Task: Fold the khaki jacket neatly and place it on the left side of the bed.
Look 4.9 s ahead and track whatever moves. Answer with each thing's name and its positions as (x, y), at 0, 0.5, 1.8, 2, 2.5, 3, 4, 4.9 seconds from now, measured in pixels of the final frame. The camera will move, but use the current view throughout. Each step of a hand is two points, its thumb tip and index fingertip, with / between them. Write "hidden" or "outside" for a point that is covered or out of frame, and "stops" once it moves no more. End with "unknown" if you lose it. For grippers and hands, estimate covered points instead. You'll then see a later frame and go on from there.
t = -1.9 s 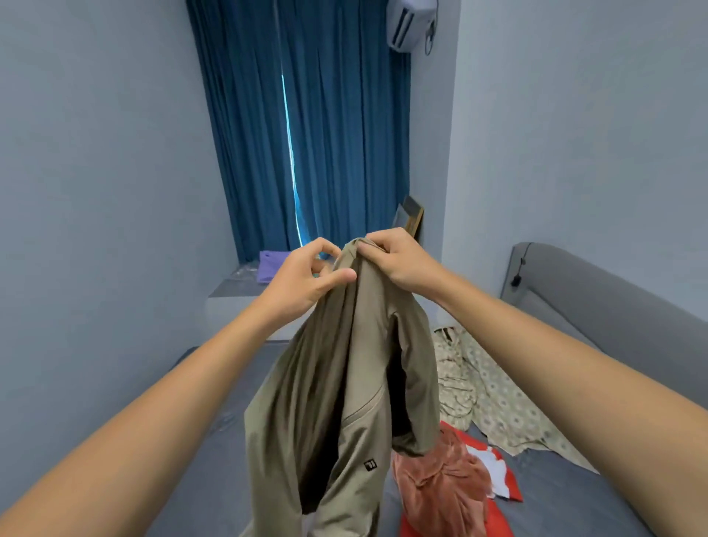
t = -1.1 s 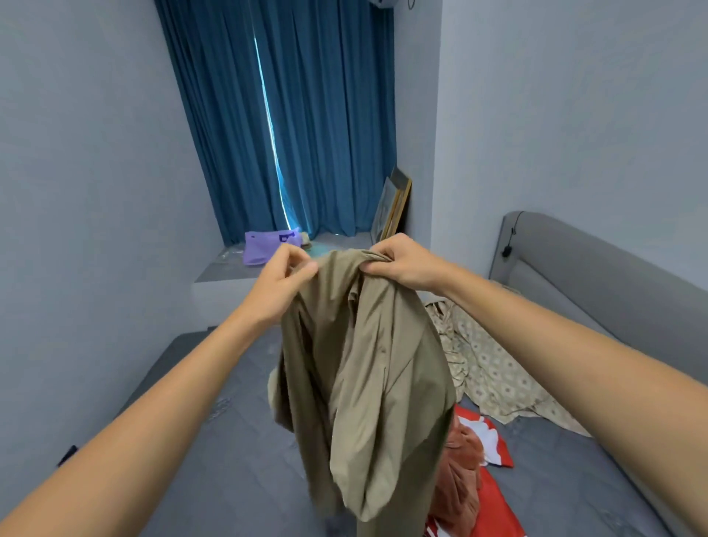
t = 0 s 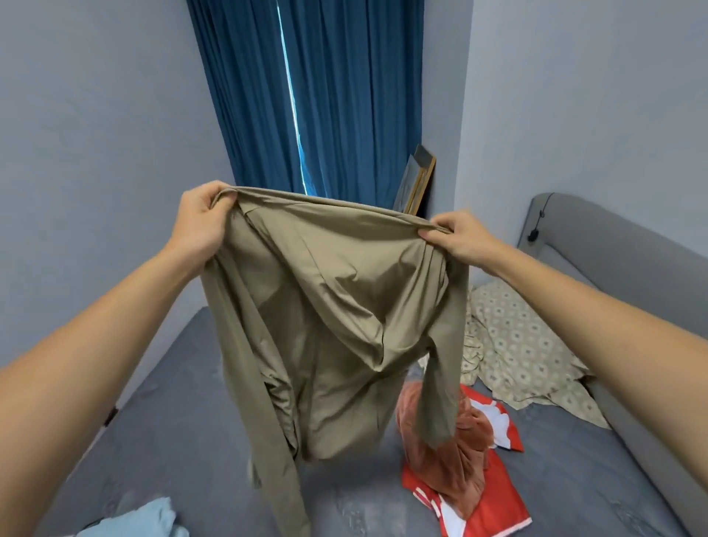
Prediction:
khaki hooded jacket: (332, 321) (359, 307) (340, 530) (370, 497) (388, 455) (399, 468) (411, 460) (441, 473)
left hand: (229, 193)/(242, 206) (200, 194)/(217, 207) (209, 362)/(199, 390) (271, 369)/(255, 389) (334, 369)/(329, 379) (398, 394)/(396, 385) (437, 396)/(433, 393) (487, 431)/(476, 428)
right hand: (418, 233)/(428, 247) (425, 186)/(434, 198) (476, 328)/(507, 354) (472, 350)/(483, 368) (430, 370)/(439, 378) (414, 389)/(419, 392) (441, 397)/(447, 403) (495, 449)/(502, 456)

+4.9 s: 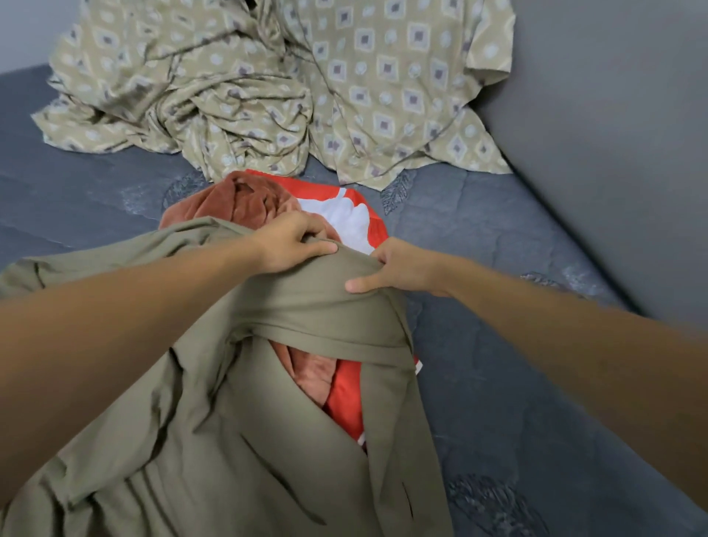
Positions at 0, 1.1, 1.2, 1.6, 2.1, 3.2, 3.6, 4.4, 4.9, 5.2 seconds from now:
khaki hooded jacket: (238, 387) (302, 394) (294, 397) (324, 287) (233, 409) (52, 495) outside outside outside outside
left hand: (330, 251)/(306, 256) (447, 282)/(426, 290) (470, 289)/(438, 294) (483, 308)/(468, 300) (364, 278)/(361, 252) outside outside outside outside outside
right hand: (346, 288)/(363, 292) (509, 314)/(518, 324) (515, 307)/(536, 320) (548, 339)/(569, 344) (373, 294)/(372, 265) outside outside outside outside outside

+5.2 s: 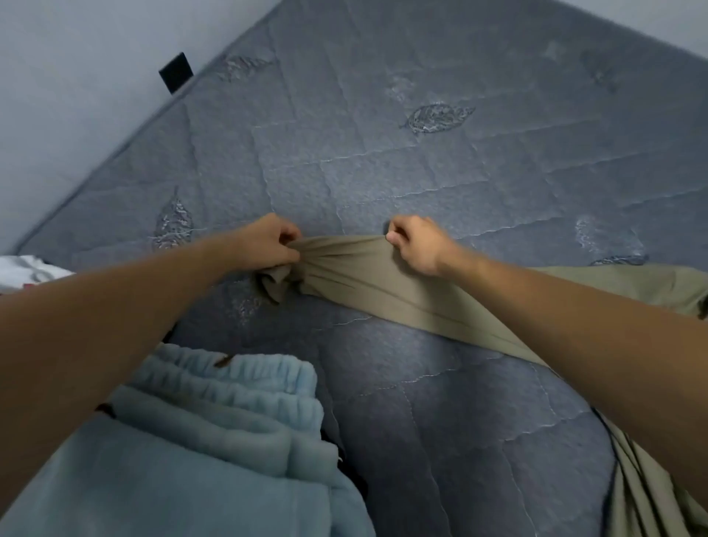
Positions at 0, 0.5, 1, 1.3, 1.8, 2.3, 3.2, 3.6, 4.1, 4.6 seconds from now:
khaki hooded jacket: (520, 343) (614, 324) outside outside outside outside outside outside outside outside
left hand: (295, 259)/(295, 260) (302, 219)/(296, 250) (433, 260)/(435, 240) (707, 358)/(666, 360) outside outside outside outside outside outside
right hand: (390, 236)/(393, 244) (330, 233)/(322, 252) (466, 286)/(452, 277) (706, 371)/(682, 355) outside outside outside outside outside outside

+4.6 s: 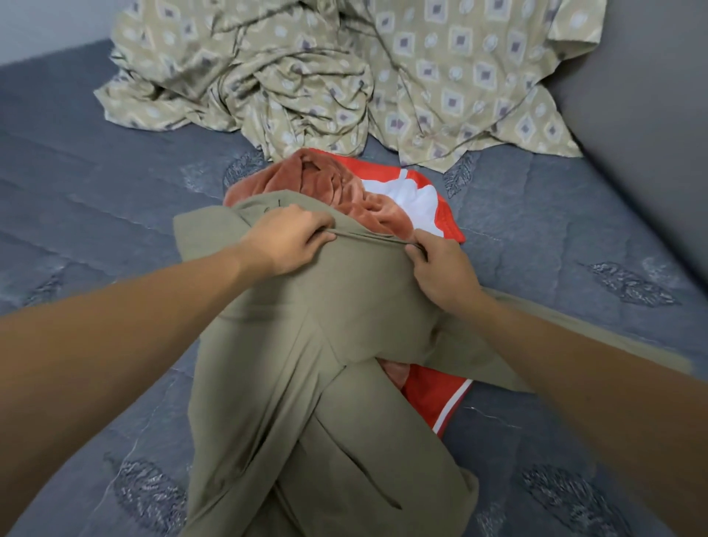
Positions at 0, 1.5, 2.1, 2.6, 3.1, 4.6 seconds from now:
khaki hooded jacket: (315, 354) (311, 419) (302, 478) (341, 429) (340, 403) (317, 407)
left hand: (331, 233)/(322, 236) outside outside outside outside (295, 446)/(259, 412)
right hand: (411, 249)/(418, 258) outside/(270, 514) outside outside/(390, 515) (425, 524)/(446, 511) (297, 387)/(319, 379)

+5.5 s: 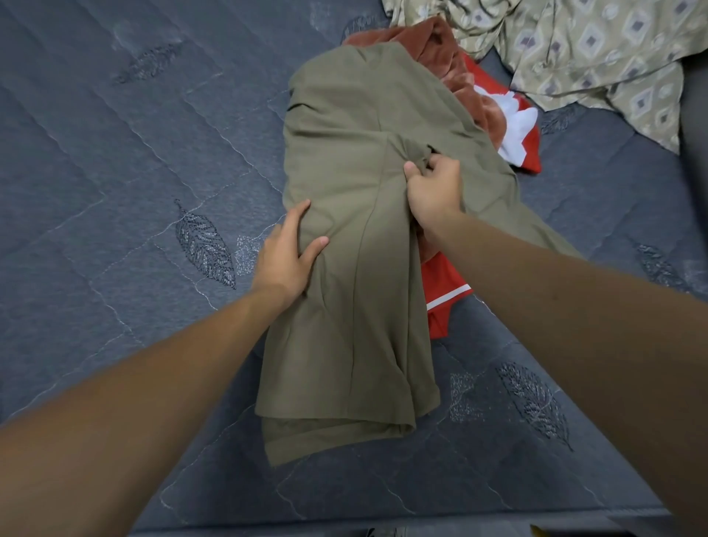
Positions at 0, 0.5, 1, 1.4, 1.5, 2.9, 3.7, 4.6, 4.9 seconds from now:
khaki hooded jacket: (360, 238) (359, 224) (361, 236) (355, 252) (352, 255) (476, 187) (387, 197) (384, 190) (373, 196)
left hand: (325, 236)/(307, 202) (305, 307)/(288, 305) (299, 358)/(294, 366) (272, 400)/(249, 398) (290, 388)/(260, 355) (623, 313)/(619, 315) (540, 276)/(556, 232) (567, 324)/(564, 288) (555, 325)/(543, 283)
right hand: (406, 167)/(409, 172) (355, 281)/(363, 254) (383, 330)/(393, 288) (381, 372)/(388, 328) (400, 358)/(406, 311) (665, 310)/(655, 287) (571, 246)/(591, 226) (557, 260)/(571, 238) (542, 257)/(553, 249)

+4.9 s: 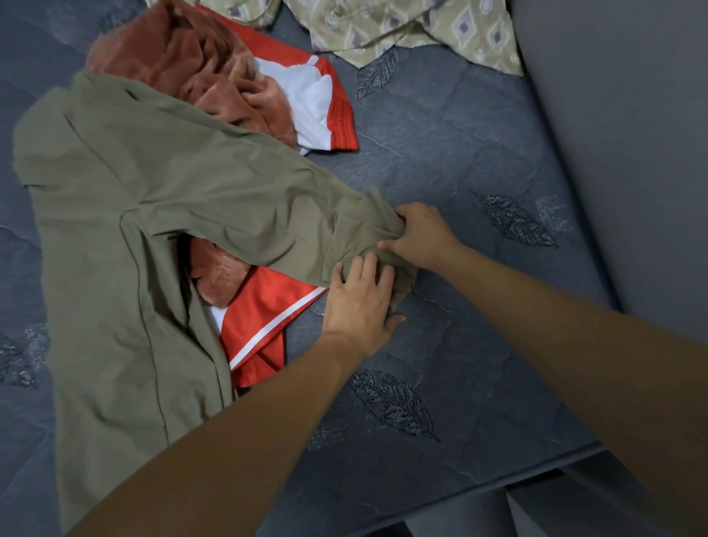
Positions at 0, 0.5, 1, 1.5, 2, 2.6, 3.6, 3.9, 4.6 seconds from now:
khaki hooded jacket: (138, 249) (136, 263) (116, 263) (94, 286) (134, 283) (123, 279) (108, 327) (123, 331) (126, 383)
left hand: (401, 318)/(380, 276) (413, 310)/(369, 249) (317, 262)/(322, 247) (161, 208)/(113, 149) (260, 271)/(239, 191) (256, 230)/(238, 163) (42, 250)/outside (86, 283)/(43, 234) outside/(133, 511)
right hand: (378, 246)/(392, 231) (382, 208)/(360, 206) (342, 188)/(334, 191) (188, 154)/(182, 118) (251, 181)/(290, 151) (252, 150)/(251, 128) (76, 224)/(55, 179) (118, 257)/(97, 213) (286, 512)/(228, 465)

